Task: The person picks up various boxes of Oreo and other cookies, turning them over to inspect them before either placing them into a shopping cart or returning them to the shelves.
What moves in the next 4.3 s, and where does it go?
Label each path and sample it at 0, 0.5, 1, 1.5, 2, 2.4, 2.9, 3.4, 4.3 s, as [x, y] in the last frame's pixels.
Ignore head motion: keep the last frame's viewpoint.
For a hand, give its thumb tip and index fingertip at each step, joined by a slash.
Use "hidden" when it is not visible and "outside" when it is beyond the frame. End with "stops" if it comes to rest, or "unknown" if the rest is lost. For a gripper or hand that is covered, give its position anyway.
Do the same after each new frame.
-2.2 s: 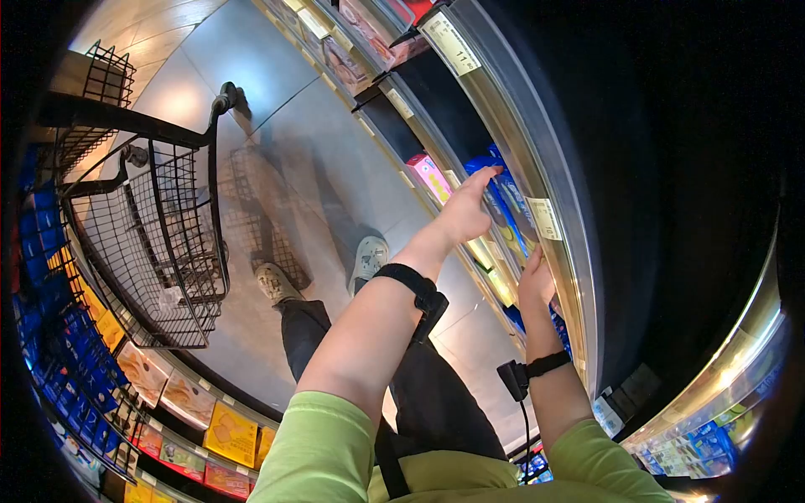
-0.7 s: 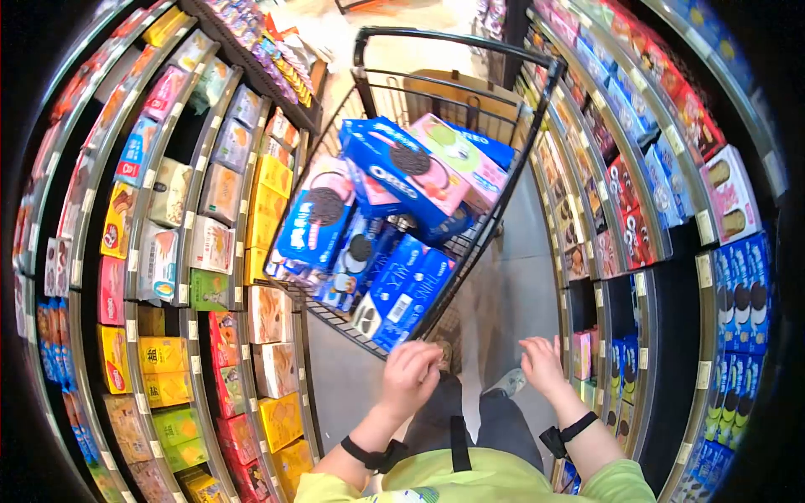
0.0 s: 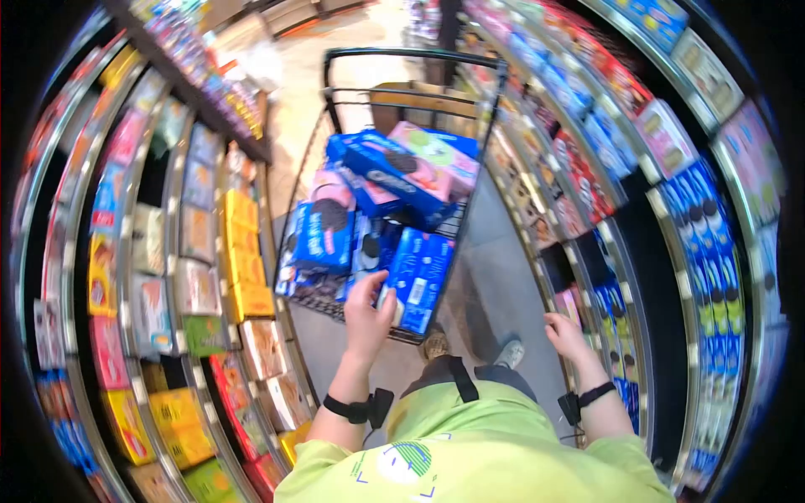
blue and pink strawberry Oreo box: [392, 174] [391, 168] [386, 178] [480, 302] [469, 300] [454, 284] [472, 283] [489, 309] [499, 305]
left hand: [390, 293]/[384, 276] [414, 216]/[430, 177] [401, 219]/[401, 175] [457, 352]/[475, 337] [428, 344]/[433, 304] [428, 345]/[413, 307] [439, 343]/[422, 288] [440, 332]/[438, 296] [469, 283]/[490, 294]
right hand: [548, 328]/[547, 317] [569, 367]/[570, 357] [566, 357]/[567, 348] [524, 308]/[516, 294] [483, 311]/[475, 289] [462, 311]/[473, 269] [524, 289]/[527, 252] [530, 327]/[560, 273] [528, 363]/[540, 300]

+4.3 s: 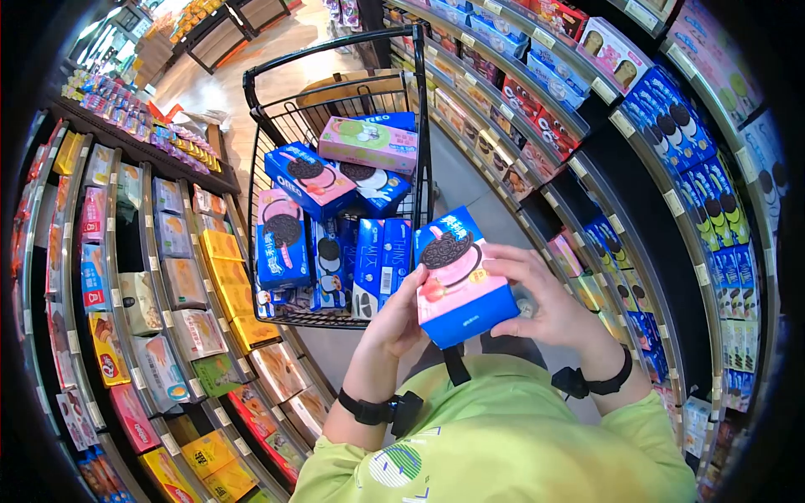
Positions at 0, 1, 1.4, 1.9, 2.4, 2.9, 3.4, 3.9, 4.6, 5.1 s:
blue and pink strawberry Oreo box: [460, 277] [461, 281] [462, 280] [463, 261] [489, 272] [497, 279] [497, 300] [475, 292] [479, 297] [488, 302]
left hand: [418, 262]/[448, 267] [418, 259]/[455, 272] [420, 261]/[455, 272] [453, 282]/[450, 282] [479, 278]/[474, 291] [468, 285]/[473, 298] [435, 281]/[435, 271] [409, 286]/[404, 276] [416, 288]/[414, 289] [433, 286]/[426, 291]
right hand: [495, 336]/[487, 265] [487, 333]/[485, 262] [487, 331]/[486, 264] [533, 293]/[513, 267] [536, 289]/[530, 263] [539, 303]/[528, 274] [556, 315]/[534, 279] [542, 286]/[528, 263] [532, 284]/[517, 281] [538, 286]/[523, 288]

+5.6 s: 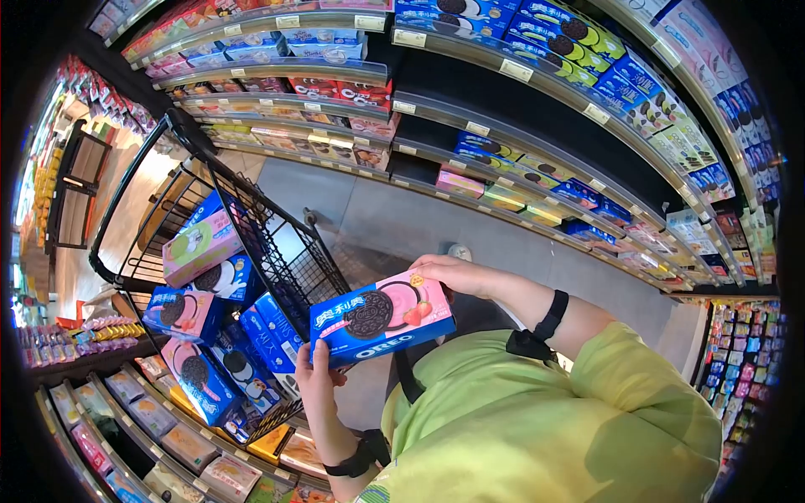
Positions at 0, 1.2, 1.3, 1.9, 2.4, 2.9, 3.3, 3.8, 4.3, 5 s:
blue and pink strawberry Oreo box: [380, 318] [376, 312] [366, 317] [297, 372] [262, 350] [218, 316] [221, 303] [218, 316] [283, 322] [344, 315]
left hand: [317, 340]/[323, 346] [316, 338]/[314, 335] [308, 345]/[304, 338] [269, 409]/[268, 396] [257, 398]/[255, 387] [220, 377]/[220, 371] [216, 377]/[227, 369] [231, 370]/[198, 366] [274, 390]/[235, 375] [309, 385]/[296, 411]
right hand: [416, 269]/[410, 277] [418, 268]/[410, 272] [408, 274]/[400, 274] [309, 327]/[309, 323] [255, 295]/[259, 297] [203, 254]/[214, 263] [201, 236]/[217, 250] [249, 257]/[210, 243] [332, 260]/[304, 233] [408, 252]/[430, 231]

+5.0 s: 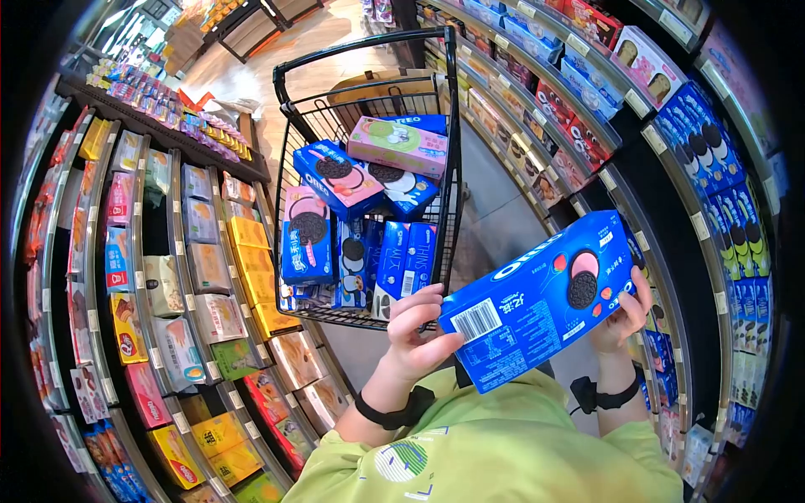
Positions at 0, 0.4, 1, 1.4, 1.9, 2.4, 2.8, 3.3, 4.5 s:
blue and pink strawberry Oreo box: [538, 299] [547, 303] [557, 299] [547, 273] [508, 282] [504, 285] [519, 284] [534, 318] [518, 332]
left hand: [467, 325]/[463, 337] [476, 320]/[478, 334] [486, 310]/[494, 323] [471, 288]/[481, 278] [462, 293]/[460, 263] [472, 288]/[468, 260] [478, 276]/[476, 255] [506, 303]/[498, 283] [490, 280]/[483, 285]
right hand: [587, 293]/[619, 294] [594, 298]/[627, 300] [598, 295]/[633, 299] [590, 290]/[607, 269] [554, 302]/[559, 274] [539, 314]/[545, 287] [548, 310]/[557, 288] [551, 350]/[564, 327] [534, 371]/[552, 347]

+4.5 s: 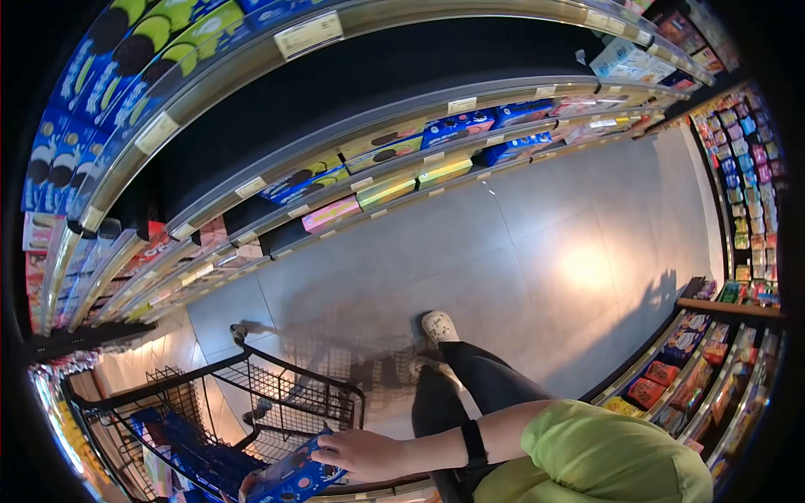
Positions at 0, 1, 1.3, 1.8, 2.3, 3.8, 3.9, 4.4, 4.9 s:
blue and pink strawberry Oreo box: [296, 472] [483, 393] [533, 351] [585, 291] [598, 270] [623, 132] [641, 127] [675, 145] [679, 154]
left hand: [234, 490]/[252, 475] [458, 413]/[433, 401] [516, 370]/[493, 358] [567, 314]/[550, 300] [595, 296]/[572, 280] [655, 121]/[611, 128] [617, 144]/[608, 153] [609, 173]/[620, 175] [626, 171]/[626, 168]
right hand: [346, 474]/[311, 454] [540, 377]/[530, 350] [585, 326]/[576, 300] [622, 272]/[614, 250] [628, 251]/[620, 227] [635, 91]/[625, 107] [675, 90]/[665, 91] [736, 113]/[713, 67] [734, 123]/[712, 81]

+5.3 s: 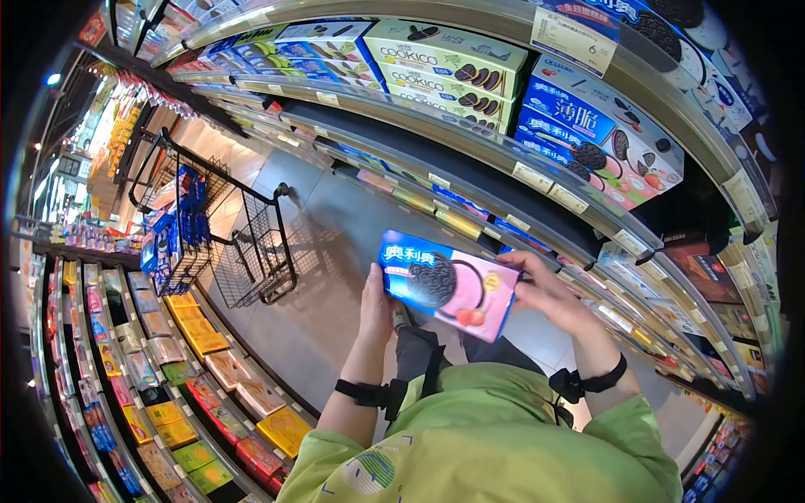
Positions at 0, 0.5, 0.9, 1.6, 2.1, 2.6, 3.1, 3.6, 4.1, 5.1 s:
blue and pink strawberry Oreo box: [448, 284] [499, 255] [550, 215] [556, 216] [556, 216] [556, 216] [556, 216] hidden hidden hidden
black wire shopping cart: [214, 226] [214, 226] [214, 226] [214, 226] [214, 226] [214, 226] [214, 226] [214, 226] [214, 226] [237, 191]
left hand: [376, 265]/[400, 260] [438, 262]/[435, 248] [448, 280]/[451, 272] [402, 296]/[406, 293] [323, 362]/[327, 361] [273, 373]/[276, 373] [217, 332]/[221, 328] [174, 301]/[175, 299] [151, 284]/[145, 281] [183, 262]/[176, 240]
right hand: [513, 290]/[504, 259] [526, 280]/[535, 249] [570, 235]/[583, 217] [564, 248]/[569, 237] [427, 262]/[424, 255] [297, 276]/[296, 266] [219, 268]/[219, 263] [173, 264]/[162, 256] [177, 249]/[167, 251] [173, 236]/[169, 210]

